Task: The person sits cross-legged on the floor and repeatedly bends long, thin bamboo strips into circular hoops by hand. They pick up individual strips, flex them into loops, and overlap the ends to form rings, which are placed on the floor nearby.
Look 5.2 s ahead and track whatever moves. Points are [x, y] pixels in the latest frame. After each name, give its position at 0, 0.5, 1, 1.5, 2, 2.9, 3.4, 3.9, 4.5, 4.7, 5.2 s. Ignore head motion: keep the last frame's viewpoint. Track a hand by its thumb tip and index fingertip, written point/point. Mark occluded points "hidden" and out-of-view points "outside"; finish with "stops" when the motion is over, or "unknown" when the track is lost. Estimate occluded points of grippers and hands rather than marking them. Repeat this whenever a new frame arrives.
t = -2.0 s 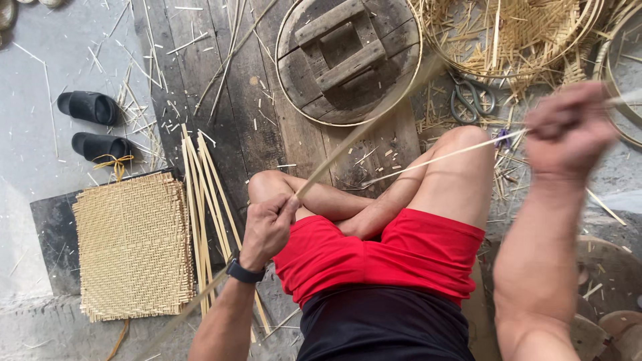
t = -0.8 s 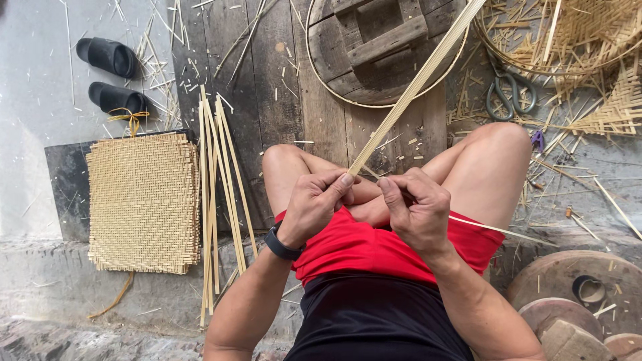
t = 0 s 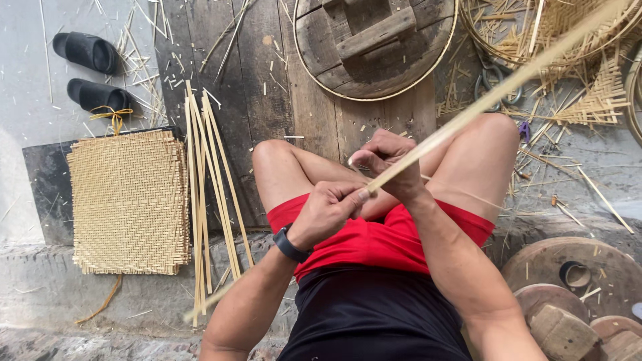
long flat bamboo strip: [373, 186] [357, 179] [373, 181] [349, 146] [347, 142] [347, 135] [379, 176] [356, 129] [342, 113] [341, 132] [335, 107]
thin bamboo binding strip: [431, 180] [444, 157] [424, 145] [236, 88] [358, 154] [341, 152] [348, 89] [395, 154] [312, 62] [216, 121] [429, 65]
left hand: [362, 191]/[366, 202] [356, 179]/[359, 175] [361, 188]/[369, 196] [336, 160]/[340, 161] [340, 150]/[345, 159] [341, 144]/[345, 151] [370, 179]/[375, 180] [348, 135]/[352, 144] [338, 132]/[347, 125] [345, 137]/[350, 130] [330, 121]/[326, 100]
right hand: [356, 154]/[358, 154] [347, 161]/[354, 154] [370, 137]/[371, 149] [343, 162]/[343, 147] [362, 161]/[360, 160] [345, 168]/[346, 163] [351, 132]/[346, 143] [366, 154]/[358, 155] [355, 126]/[350, 124] [347, 141]/[341, 125] [378, 119]/[362, 115]

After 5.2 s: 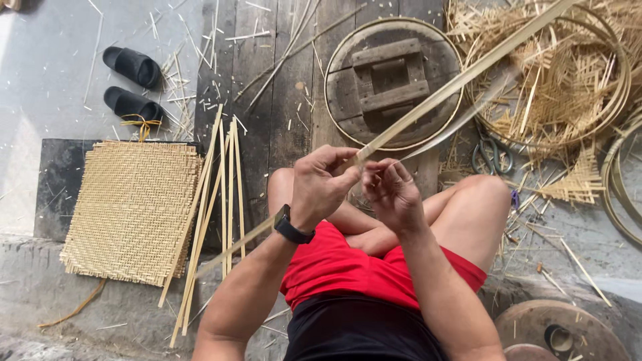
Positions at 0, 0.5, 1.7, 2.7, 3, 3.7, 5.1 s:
long flat bamboo strip: [363, 154] [88, 69] [358, 176] [380, 152] [378, 151] [367, 150] [371, 198]
thin bamboo binding strip: [441, 135] hidden [349, 108] [346, 139] [354, 156] [373, 199] hidden
left hand: [357, 165]/[357, 148] [47, 126]/[69, 82] [355, 184]/[359, 174] [370, 158]/[358, 168] [369, 153]/[351, 171] [362, 154]/[361, 148] [367, 199]/[364, 196]
right hand: [394, 170]/[381, 165] [341, 189]/[337, 176] [356, 159]/[361, 155] [375, 167]/[376, 165] [363, 172]/[363, 171] [380, 213]/[395, 230] outside

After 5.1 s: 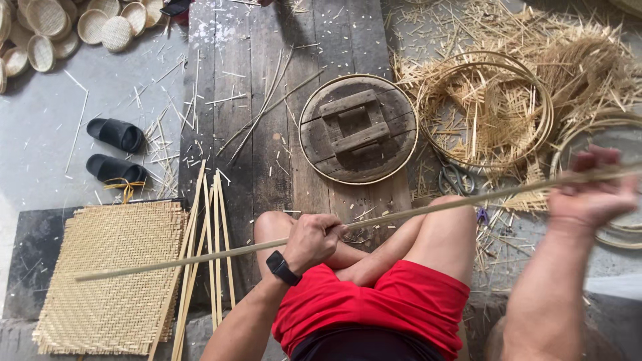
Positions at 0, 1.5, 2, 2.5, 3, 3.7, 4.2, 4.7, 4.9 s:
long flat bamboo strip: [349, 227] [346, 243] [350, 243] [349, 242] [353, 246] [388, 253] [372, 261] [364, 112] [366, 121]
thin bamboo binding strip: hidden [400, 189] [428, 179] [426, 184] [456, 190] [479, 189] [401, 212] [366, 195] [357, 197]
left hand: [346, 227]/[343, 225] [316, 177]/[319, 182] [336, 183]/[334, 194] [346, 193]/[343, 202] [356, 206]/[357, 219] [326, 238]/[331, 254] [298, 252]/[310, 259] [326, 201]/[338, 202] [327, 201]/[338, 199]
right hand: [628, 175]/[602, 157] [396, 185]/[367, 187] [394, 193]/[360, 194] [387, 192]/[372, 191] [383, 210]/[374, 210] [385, 232]/[407, 213] [426, 211]/[423, 190] [381, 202]/[383, 200] [365, 201]/[370, 198]

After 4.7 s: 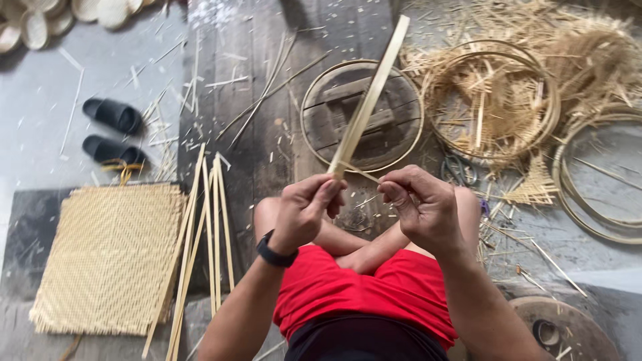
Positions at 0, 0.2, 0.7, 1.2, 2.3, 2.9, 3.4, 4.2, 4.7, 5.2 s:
long flat bamboo strip: [373, 92] [375, 102] [365, 107] [424, 150] [481, 198] [390, 108] [470, 167] [491, 195] [390, 107] [436, 124]
thin bamboo binding strip: [373, 178] [364, 180] [355, 188] [359, 200] [353, 184] [345, 248] [339, 188] [344, 206] [347, 218] [299, 194]
left hand: [331, 185]/[343, 186] [331, 184]/[342, 182] [327, 188]/[338, 183] [353, 210]/[362, 208] [387, 245]/[393, 246] [340, 187]/[345, 193] [360, 233]/[368, 227] [365, 253]/[372, 248] [327, 204]/[333, 198] [342, 225]/[352, 218]
right hand: [389, 186]/[390, 184] [372, 185]/[376, 181] [364, 194]/[368, 192] [352, 183]/[357, 180] [371, 182]/[365, 186] [358, 234]/[352, 223] [354, 191]/[339, 189] [353, 214]/[344, 223] [348, 246]/[348, 240] [351, 194]/[346, 198]

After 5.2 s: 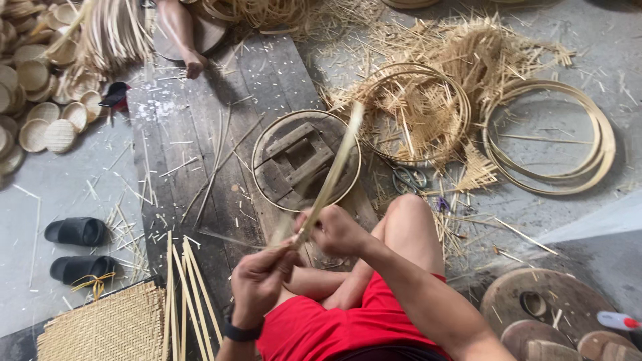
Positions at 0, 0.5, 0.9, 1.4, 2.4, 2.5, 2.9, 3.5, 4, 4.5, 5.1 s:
long flat bamboo strip: [346, 145] [241, 107] [340, 118] [326, 198] [110, 224] [143, 251] [174, 286] [131, 257] [140, 288] [135, 272] [296, 158]
thin bamboo binding strip: [246, 244] [286, 235] hidden hidden [319, 222] [316, 220] [318, 221] [323, 223] [316, 228] [318, 243] hidden
left hand: [297, 260]/[304, 250] [282, 221]/[279, 202] [280, 215]/[270, 201] [283, 230]/[283, 224] [301, 213]/[306, 212] [307, 213]/[311, 210] [311, 209]/[319, 214] [313, 207]/[327, 217] [321, 231]/[328, 230] [310, 238]/[321, 243] [290, 248]/[282, 234]
right hand: [293, 228]/[292, 234] [291, 239]/[285, 225] [290, 209]/[283, 207] [295, 214]/[295, 212] [322, 217]/[315, 215] [319, 221]/[317, 218] [319, 218]/[325, 217] [326, 215]/[322, 210] [328, 219]/[315, 223] [323, 228]/[318, 225] [296, 243]/[294, 238]

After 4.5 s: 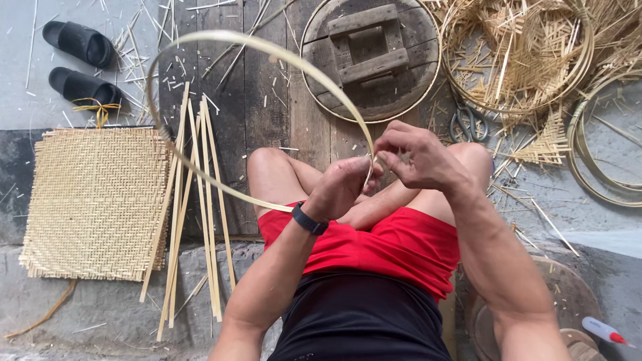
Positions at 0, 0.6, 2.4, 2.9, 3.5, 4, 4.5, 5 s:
long flat bamboo strip: [160, 125] [406, 57] [451, 185] hidden hidden hidden hidden hidden
bunch of pale green bamboo strips: hidden hidden hidden outside outside [175, 126] [206, 99] [205, 106]
left hand: [363, 160]/[372, 170] [350, 167]/[347, 148] [236, 141]/[248, 132] [121, 317]/[74, 340] outside [217, 184]/[214, 184] [234, 142]/[234, 138] [226, 145]/[227, 137]
right hand: [382, 155]/[378, 150] [359, 165]/[359, 157] [481, 157]/[478, 157] unknown

